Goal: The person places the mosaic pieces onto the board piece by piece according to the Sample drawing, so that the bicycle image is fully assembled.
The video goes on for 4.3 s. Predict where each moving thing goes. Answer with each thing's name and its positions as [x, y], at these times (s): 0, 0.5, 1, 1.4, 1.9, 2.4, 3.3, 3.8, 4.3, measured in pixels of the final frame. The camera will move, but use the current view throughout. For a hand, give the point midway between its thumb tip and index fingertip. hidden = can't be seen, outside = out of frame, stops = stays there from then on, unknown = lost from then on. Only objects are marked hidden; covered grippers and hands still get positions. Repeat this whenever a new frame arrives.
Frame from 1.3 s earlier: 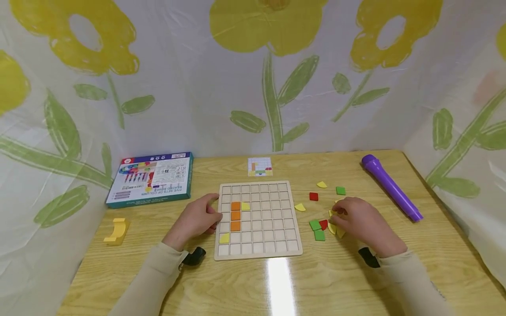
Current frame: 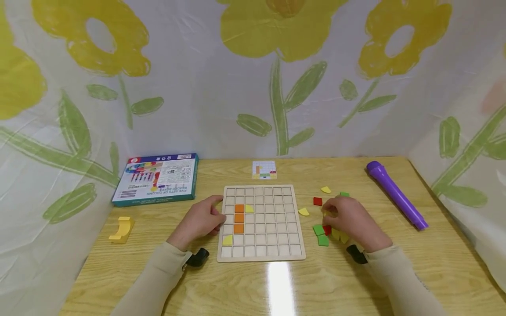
yellow quarter-circle tile: [326, 212] [275, 213] [241, 233] [237, 237] stops
right hand: [316, 213] [266, 214] [233, 233] [231, 236] [229, 236] [230, 237] [298, 235] [323, 232] [326, 232]

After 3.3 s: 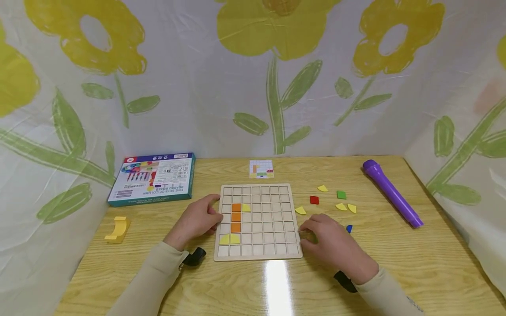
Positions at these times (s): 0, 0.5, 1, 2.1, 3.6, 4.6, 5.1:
yellow quarter-circle tile: [332, 232] [332, 232] [332, 231] [285, 223] [224, 248] stops
right hand: [296, 234] [320, 231] [323, 231] [279, 224] [220, 250] [224, 246] [245, 237]

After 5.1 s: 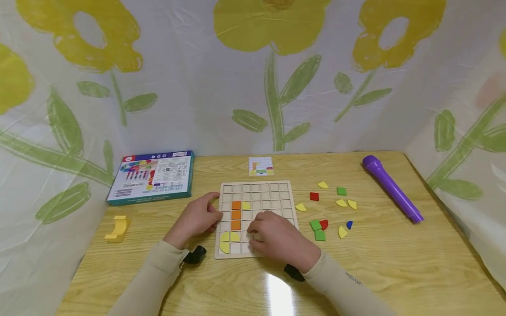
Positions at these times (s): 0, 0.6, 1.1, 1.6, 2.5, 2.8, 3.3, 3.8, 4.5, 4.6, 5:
yellow quarter-circle tile: [342, 203] [342, 203] [342, 203] [342, 203] [338, 202] [336, 204] [299, 211] [244, 235] [234, 245] stops
right hand: [245, 235] [271, 229] [303, 216] [336, 207] [329, 203] [326, 204] [290, 212] [237, 236] [228, 245] stops

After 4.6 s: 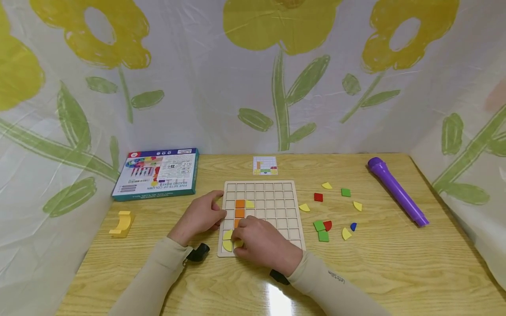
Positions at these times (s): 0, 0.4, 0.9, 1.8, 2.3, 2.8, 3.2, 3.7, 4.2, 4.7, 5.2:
green square tile: [323, 236] [323, 236] [323, 236] [323, 236] [323, 236] [323, 236] [323, 238] [319, 239] [276, 227] [251, 233] [250, 235]
right hand: [232, 244] [233, 243] [233, 243] [306, 236] [316, 236] [316, 237] [316, 239] [311, 239] [270, 228] [246, 232] [245, 233]

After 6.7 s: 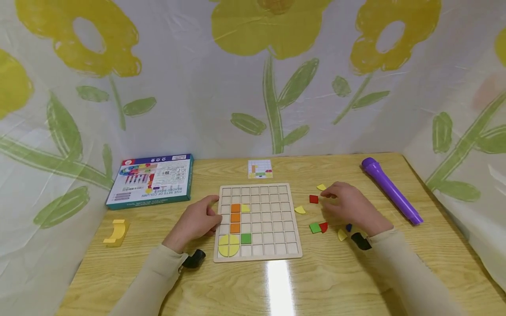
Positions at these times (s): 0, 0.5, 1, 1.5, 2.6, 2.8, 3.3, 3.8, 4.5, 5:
green square tile: [340, 193] [340, 193] [340, 193] [340, 194] [263, 234] [259, 238] stops
right hand: [315, 200] [330, 193] [333, 195] [332, 195] [259, 233] [254, 235] [252, 237] [251, 237] [258, 232] [295, 226]

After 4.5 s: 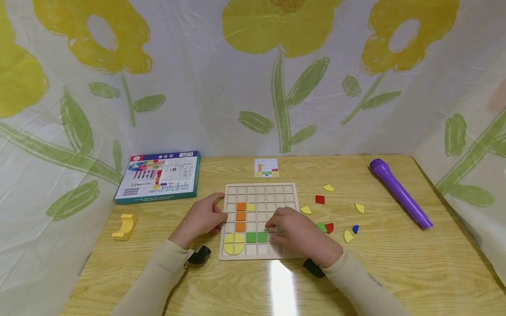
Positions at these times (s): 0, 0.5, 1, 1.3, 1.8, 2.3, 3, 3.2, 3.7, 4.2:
green square tile: [322, 227] [322, 227] [320, 228] [320, 229] [311, 227] [282, 232] [273, 237] stops
right hand: [264, 231] [301, 226] [312, 228] [313, 227] [304, 227] [276, 231] [267, 235] stops

